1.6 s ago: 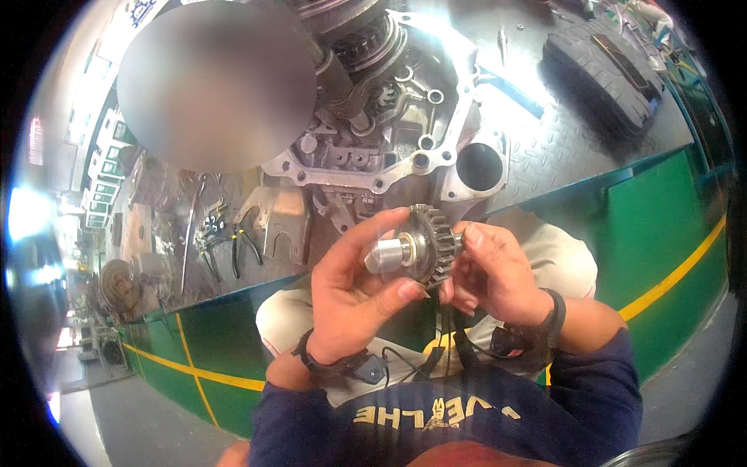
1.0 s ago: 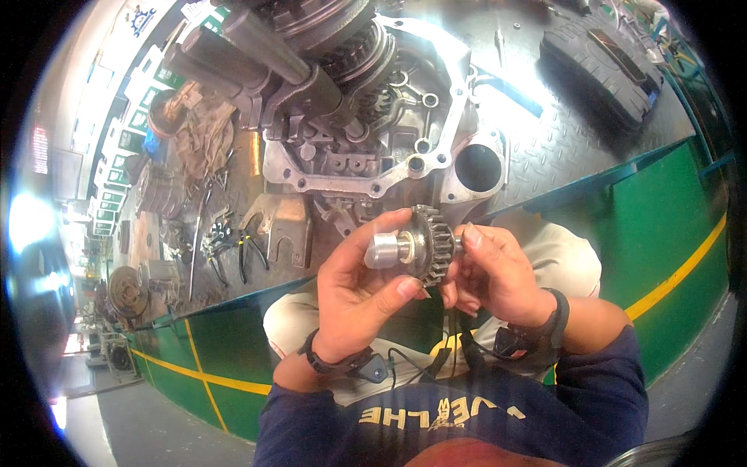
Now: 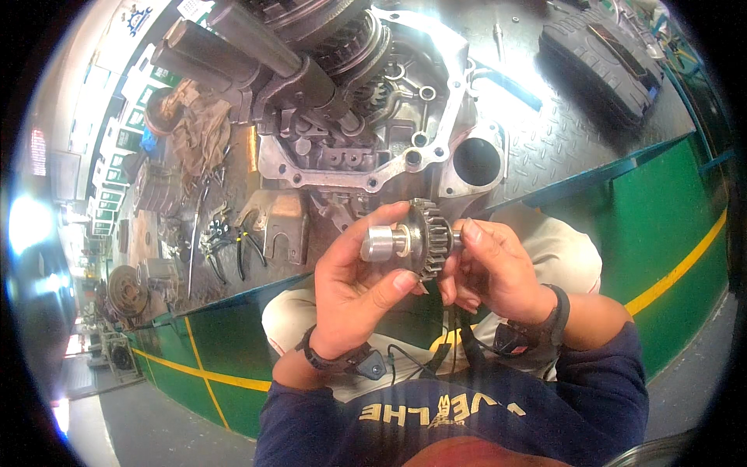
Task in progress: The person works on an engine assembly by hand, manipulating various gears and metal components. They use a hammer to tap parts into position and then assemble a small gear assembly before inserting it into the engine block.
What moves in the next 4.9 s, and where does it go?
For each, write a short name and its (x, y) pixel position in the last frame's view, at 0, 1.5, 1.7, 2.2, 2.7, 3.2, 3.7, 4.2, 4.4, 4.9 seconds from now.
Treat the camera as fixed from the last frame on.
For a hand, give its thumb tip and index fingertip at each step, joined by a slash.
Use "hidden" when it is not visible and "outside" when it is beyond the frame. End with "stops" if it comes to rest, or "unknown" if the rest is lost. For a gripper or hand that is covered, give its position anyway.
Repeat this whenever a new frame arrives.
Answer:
small steel gear on a shaft: (425, 241) (522, 140) (519, 136) (495, 160) (412, 248) (418, 246) (478, 219) (442, 254) (392, 275) (399, 270)
left hand: (408, 275)/(391, 200) (489, 373)/(528, 328) (480, 362)/(521, 324) (453, 295)/(401, 186) (440, 269)/(382, 165) (443, 264)/(387, 166) (471, 267)/(425, 162) (263, 264)/(252, 213) (215, 221)/(207, 209) (246, 236)/(236, 215)
right hand: (472, 219)/(448, 266) (552, 168)/(512, 192) (554, 167)/(516, 187) (529, 191)/(488, 212) (442, 283)/(440, 293) (445, 282)/(443, 293) (543, 192)/(497, 115) (572, 268)/(449, 224) (424, 346)/(401, 283) (401, 309)/(401, 291)

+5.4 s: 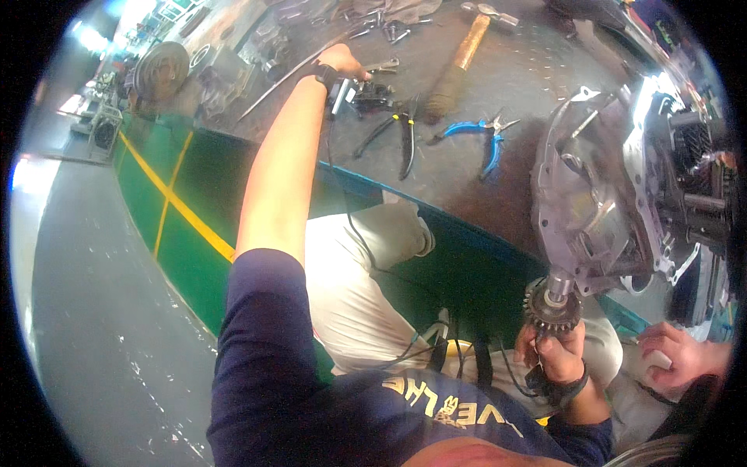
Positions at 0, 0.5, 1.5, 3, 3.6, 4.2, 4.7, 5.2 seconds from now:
small steel gear on a shaft: (552, 306) (553, 306) (557, 305) (558, 299) (555, 299) (550, 302) (539, 293) (545, 305)
L-shaped metal lever bracket: (378, 67) (354, 27) (423, 48) (403, 56) (420, 52) (479, 73) (387, 76) (586, 140)
left hand: (373, 76)/(353, 69) (344, 32)/(341, 25) (415, 50)/(426, 36) (394, 60)/(401, 47) (409, 60)/(411, 37) (436, 79)/(446, 61) (388, 70)/(379, 57) (570, 295)/(570, 214)
right hand: (545, 345)/(528, 316) (549, 342)/(529, 336) (549, 342)/(532, 332) (551, 336)/(532, 326) (547, 336)/(531, 327) (545, 334)/(529, 326) (539, 327)/(522, 322) (545, 344)/(525, 344)

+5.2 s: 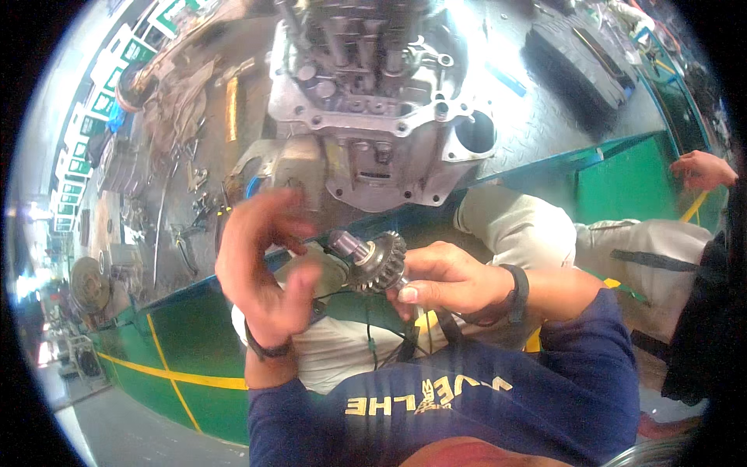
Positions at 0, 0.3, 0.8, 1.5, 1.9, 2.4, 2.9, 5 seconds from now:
small steel gear on a shaft: (377, 262) (390, 256) (422, 234) hidden hidden hidden hidden (419, 69)
aluminium gearbox housing with gear stacks: (376, 99) (376, 99) (376, 99) (336, 108) (334, 105) (338, 104) (337, 95) (303, 87)
left hand: (311, 262)/(278, 201) (421, 297)/(382, 187) (429, 267)/(426, 173) (253, 140)/(229, 116) (231, 132)/(217, 108) (231, 109)/(222, 95) (232, 72)/(225, 65) (294, 70)/(274, 63)
right hand: (404, 293)/(399, 302) (416, 295)/(409, 295) (448, 237)/(393, 246) (416, 10)/(416, 28) (430, 24)/(428, 33) (430, 34)/(431, 34) (428, 46)/(436, 57) (429, 45)/(391, 52)

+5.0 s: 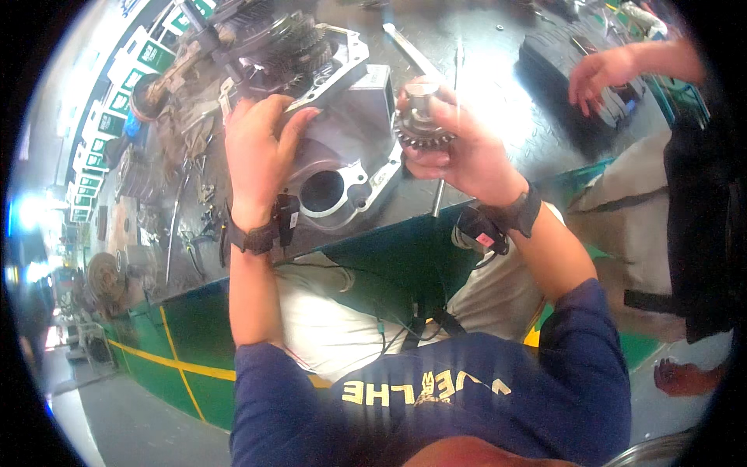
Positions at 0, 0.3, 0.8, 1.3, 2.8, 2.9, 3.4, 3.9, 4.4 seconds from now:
small steel gear on a shaft: (423, 126) (449, 99) (420, 86) (402, 34) (356, 17) (335, 33) (285, 67) (283, 69) (300, 85)
aluminium gearbox housing with gear stacks: (321, 117) (316, 115) (312, 117) (313, 119) (308, 134) stops
left hand: (312, 112)/(293, 103) (316, 132)/(295, 89) (300, 143)/(285, 103) (309, 174)/(283, 144) (309, 179)/(285, 154) (310, 179)/(286, 153) (301, 180)/(280, 158) (308, 180)/(284, 156) (311, 179)/(283, 152)
right hand: (432, 105)/(399, 106) (471, 64)/(438, 72) (453, 56)/(404, 64) outside/(375, 7) (333, 17)/(339, 6) (316, 46)/(322, 16) (294, 100)/(251, 42) (278, 95)/(261, 59) (285, 75)/(286, 53)

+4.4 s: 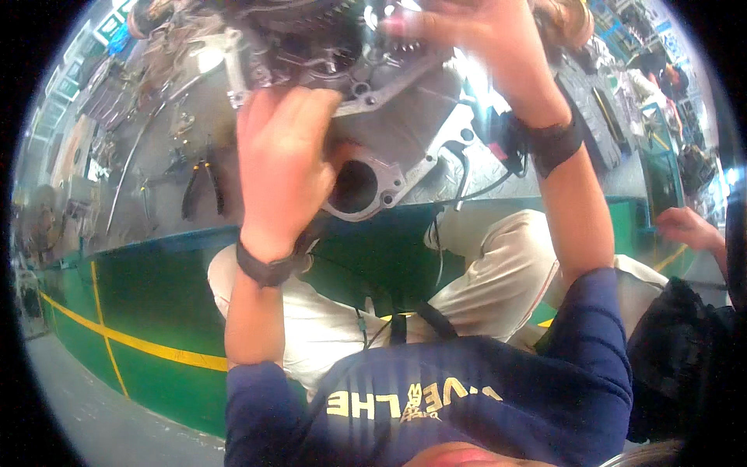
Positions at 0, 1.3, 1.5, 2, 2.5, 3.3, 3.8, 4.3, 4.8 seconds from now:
small steel gear on a shaft: (400, 33) (374, 43) (379, 41) (374, 42) (367, 40) (383, 37) stops
left hand: (345, 144)/(335, 98) (339, 147)/(332, 99) (341, 147)/(332, 99) (339, 147)/(332, 101) (344, 146)/(335, 98) (375, 101)/outside (386, 106)/outside (373, 101)/outside (381, 92)/outside
right hand: (396, 13)/outside (364, 20)/(385, 9) (367, 14)/outside (369, 15)/outside (369, 35)/outside (380, 50)/outside (371, 50)/(395, 1) stops

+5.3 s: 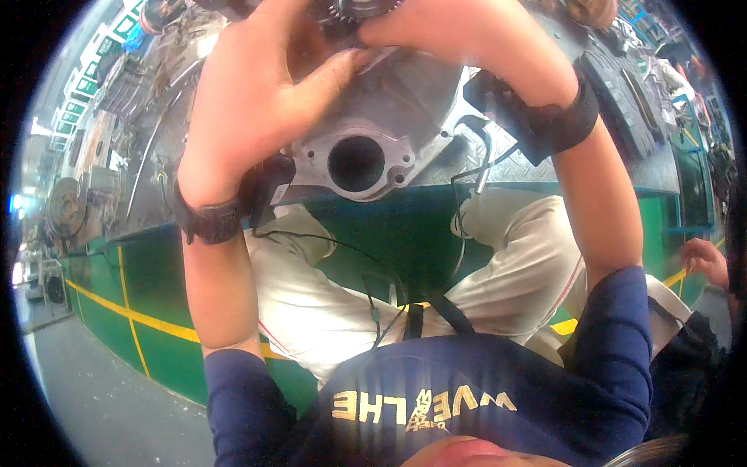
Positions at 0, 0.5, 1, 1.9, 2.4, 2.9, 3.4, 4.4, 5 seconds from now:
small steel gear on a shaft: (365, 6) (331, 16) (335, 2) outside outside outside outside stops
flat shiny steel bar tool: hidden hidden hidden hidden hidden hidden hidden outside (536, 1)
left hand: (365, 44)/outside (356, 48)/outside (356, 42)/outside (418, 2)/outside (371, 40)/(376, 12) (368, 36)/(368, 10) (369, 40)/(374, 15) (367, 41)/(374, 13) (384, 40)/(391, 8)
right hand: (379, 27)/outside outside outside outside outside outside outside unknown

